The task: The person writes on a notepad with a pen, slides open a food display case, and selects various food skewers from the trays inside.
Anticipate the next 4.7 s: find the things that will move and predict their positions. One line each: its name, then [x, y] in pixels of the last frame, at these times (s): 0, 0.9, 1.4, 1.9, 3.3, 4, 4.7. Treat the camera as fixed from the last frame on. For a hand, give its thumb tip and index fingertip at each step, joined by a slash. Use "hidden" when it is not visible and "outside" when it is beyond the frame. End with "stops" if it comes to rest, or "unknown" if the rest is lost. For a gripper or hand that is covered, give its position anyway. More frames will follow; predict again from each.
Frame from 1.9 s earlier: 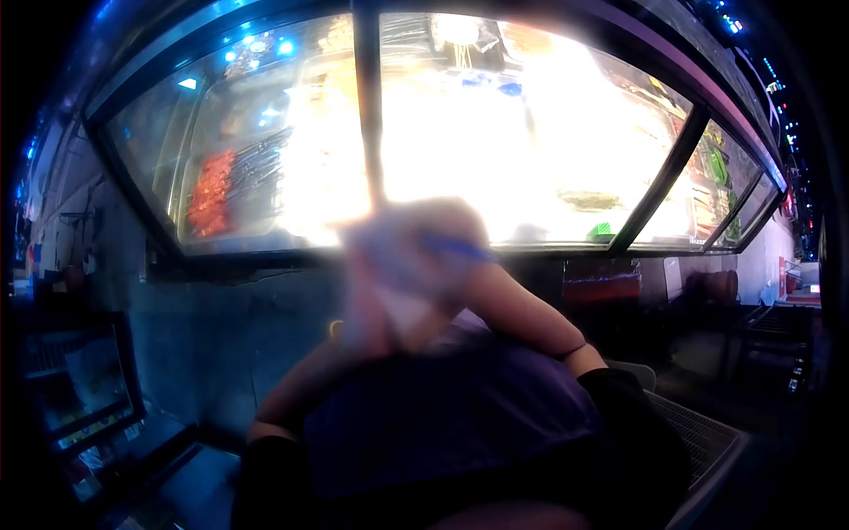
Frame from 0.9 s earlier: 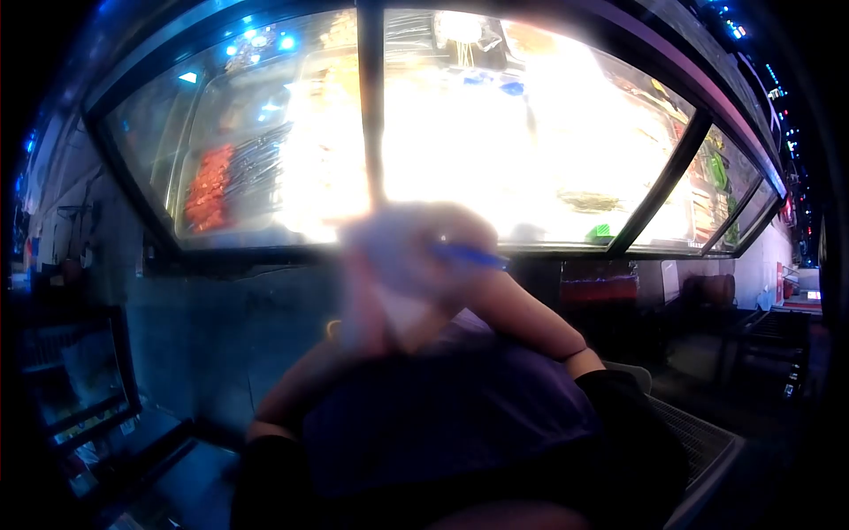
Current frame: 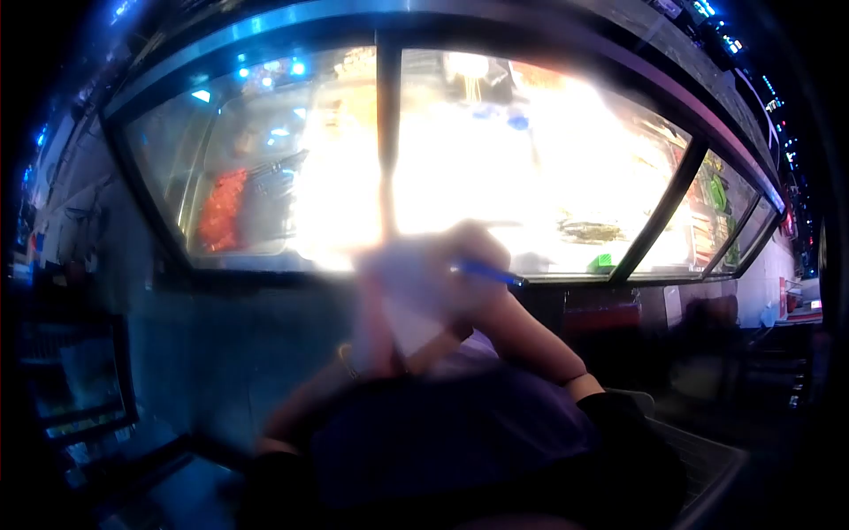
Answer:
blue pen: [487, 274] [493, 274] [486, 272] [487, 271] [483, 283] [484, 285] [541, 293]
right hand: [419, 263]/[429, 260] [432, 246]/[441, 251] [427, 247]/[437, 248] [427, 245]/[438, 246] [428, 258]/[439, 260] [435, 255]/[444, 260] [484, 250]/[492, 260]

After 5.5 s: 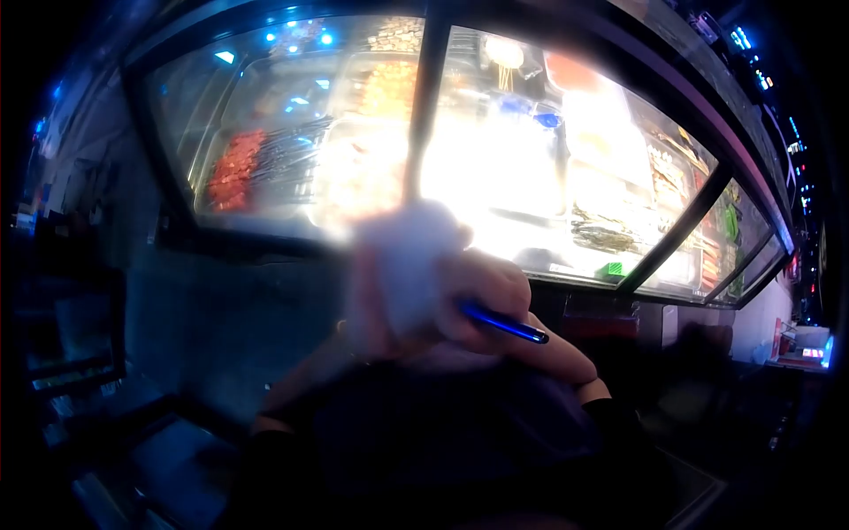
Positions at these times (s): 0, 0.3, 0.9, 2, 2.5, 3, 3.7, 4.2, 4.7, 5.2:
small white notepad: [407, 269] [411, 278] [408, 278] [330, 284] [285, 311] [295, 243] [290, 233] [292, 232] [205, 302] [139, 362]
blue pen: [501, 322] [510, 327] [497, 338] [385, 253] [326, 274] [335, 211] [335, 201] [336, 201] [209, 277] [142, 330]
left hand: [401, 233]/[453, 235] [348, 235]/[459, 230] [371, 236]/[451, 258] [326, 263]/[344, 236] [245, 286]/[278, 267] [308, 218]/[307, 211] [232, 226]/[285, 195] [245, 209]/[290, 195] [186, 309]/[221, 259] [122, 388]/[126, 347]
right hand: [441, 303]/[460, 294] [444, 307]/[462, 297] [434, 308]/[448, 300] [550, 29]/[554, 15] outside outside outside outside outside [171, 185]/[171, 183]

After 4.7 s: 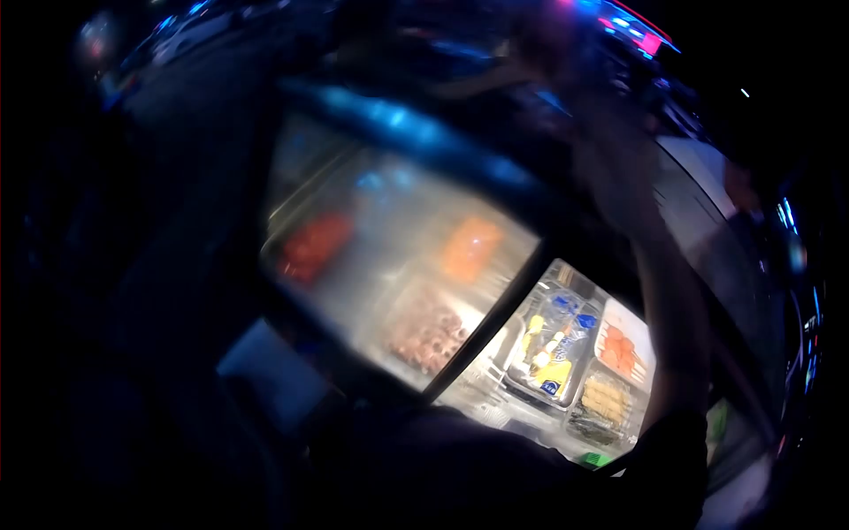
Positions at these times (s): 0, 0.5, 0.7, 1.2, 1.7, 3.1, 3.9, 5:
small white notepad: [272, 375] [159, 354] [129, 307] [147, 248] [171, 248] [190, 242] [232, 229] [251, 312]
blue pen: [274, 348] [177, 333] [142, 288] [166, 237] [190, 240] [214, 236] [261, 230] hidden
black-framed sliding glass door: [387, 258] [387, 258] [376, 231] [570, 359] [576, 379] stops
bunch of red meat skewers: hidden hidden hidden hidden hidden [342, 245] [365, 242] [294, 226]
left hand: [254, 372]/[298, 348] [128, 359]/[152, 332] [112, 302]/[137, 284] [129, 239]/[159, 229] [151, 233]/[184, 230] [173, 220]/[207, 219] [220, 202]/[255, 214] [283, 279]/[295, 278]
right hand: [569, 144]/[556, 132] [262, 231]/[262, 228] [260, 217]/[263, 215] [374, 261]/[379, 266] [342, 260]/[348, 230] [313, 275]/[310, 281] [332, 275]/[335, 278] [270, 269]/[271, 269]

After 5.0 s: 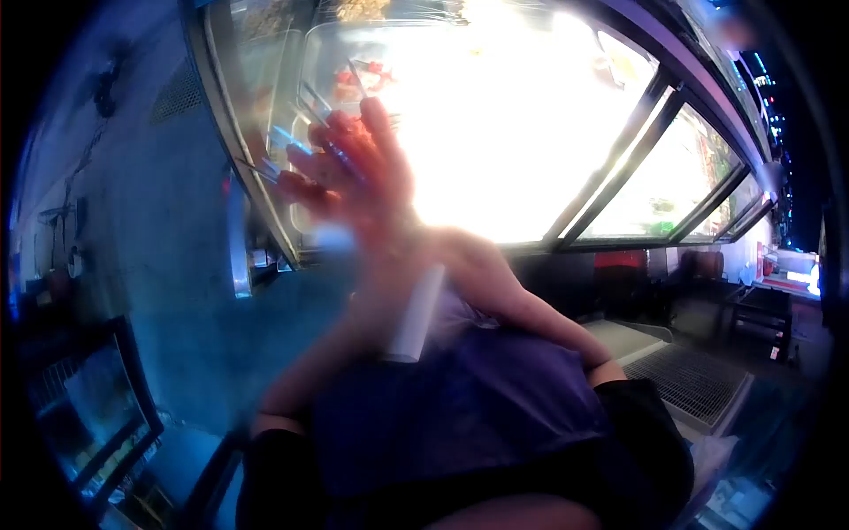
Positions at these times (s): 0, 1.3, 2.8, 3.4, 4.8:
small white notepad: [415, 314] [416, 311] [412, 305] [417, 290] [412, 331]
bunch of red meat skewers: [378, 166] [412, 143] [495, 82] outside hidden
bunch of red meat skewers: [325, 185] [337, 187] [352, 184] [364, 207] [367, 141]
left hand: [417, 242]/[422, 227] [427, 252]/[431, 233] [421, 252]/[426, 236] [435, 236]/[436, 214] [402, 275]/[406, 257]
right hand: [431, 250]/[420, 247] [437, 252]/[449, 246] [514, 204]/[525, 197] [718, 110]/[711, 94] [439, 207]/[436, 210]

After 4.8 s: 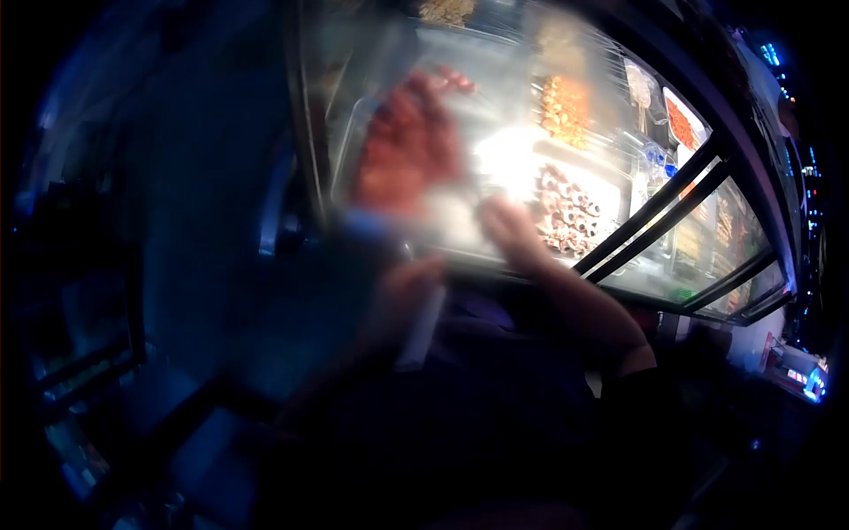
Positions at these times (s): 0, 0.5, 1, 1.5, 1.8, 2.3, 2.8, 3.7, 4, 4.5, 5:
small white notepad: [421, 329] [315, 357] [323, 315] [340, 253] [311, 260] [238, 321] [279, 318] [544, 307] [647, 311] [666, 309] [667, 300]
blue pen: hidden hidden [344, 298] [367, 241] [339, 248] [258, 289] [315, 297] [588, 353] [646, 359] [686, 334] [666, 330]
black-framed sliding glass door: [699, 248] [699, 248] [699, 248] [697, 251] [669, 220] [501, 141] [530, 142] stops
bunch of red meat skewers: [424, 139] [402, 158] stops
left hand: [426, 273]/[434, 258] [290, 289]/[322, 281] [306, 253]/[320, 289] [345, 179]/[345, 222] [318, 189]/[317, 230] [225, 255]/[234, 280] [278, 251]/[289, 286] [557, 284]/[584, 267] [646, 294]/[657, 276] [674, 288]/[677, 285] [680, 291]/[674, 288]
right hand: [477, 219]/[473, 221] [453, 207]/[456, 205] [572, 199]/[610, 183] [644, 198]/[669, 201] [590, 178]/[609, 170] [297, 133]/[334, 78] [306, 295]/[304, 308] [573, 347]/[581, 342] [638, 334]/[643, 333] [670, 328]/[668, 320] [648, 317]/[656, 320]

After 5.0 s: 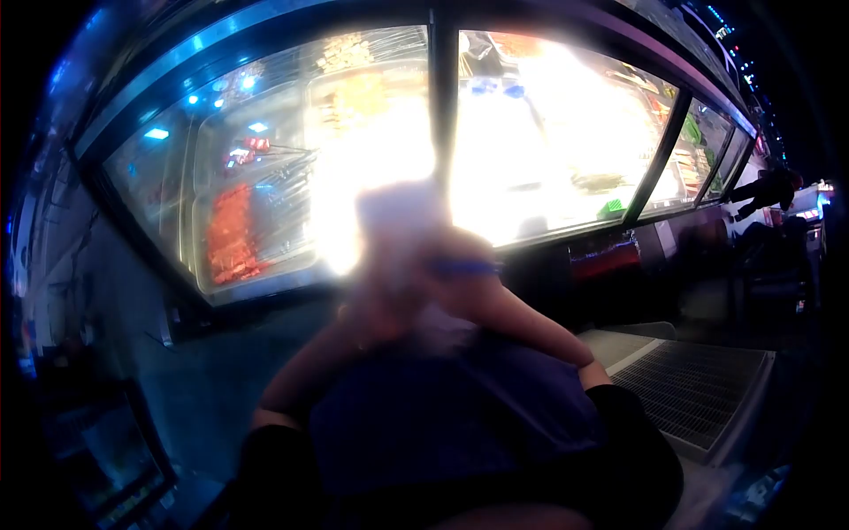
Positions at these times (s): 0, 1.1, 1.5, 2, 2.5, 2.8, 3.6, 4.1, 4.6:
small white notepad: [399, 232] [382, 247] [380, 257] [379, 267] [382, 268] [387, 265] [392, 265] [408, 273] [407, 283]
blue pen: [463, 268] [451, 286] [454, 297] [454, 310] [462, 306] [476, 295] [475, 293] [536, 281] [479, 243]
left hand: [373, 212]/[444, 208] [360, 228]/[429, 217] [353, 249]/[418, 231] [349, 272]/[402, 251] [356, 271]/[405, 251] [363, 264]/[410, 246] [373, 259]/[416, 245] [392, 264]/[433, 244] [352, 250]/[430, 249]
right hand: [409, 266]/[425, 263] [395, 289]/[410, 286] [393, 293]/[406, 289] [396, 306]/[406, 301] [404, 297]/[416, 293] [414, 283]/[427, 281] [414, 284]/[426, 282] [474, 256]/[477, 257] [425, 241]/[427, 241]

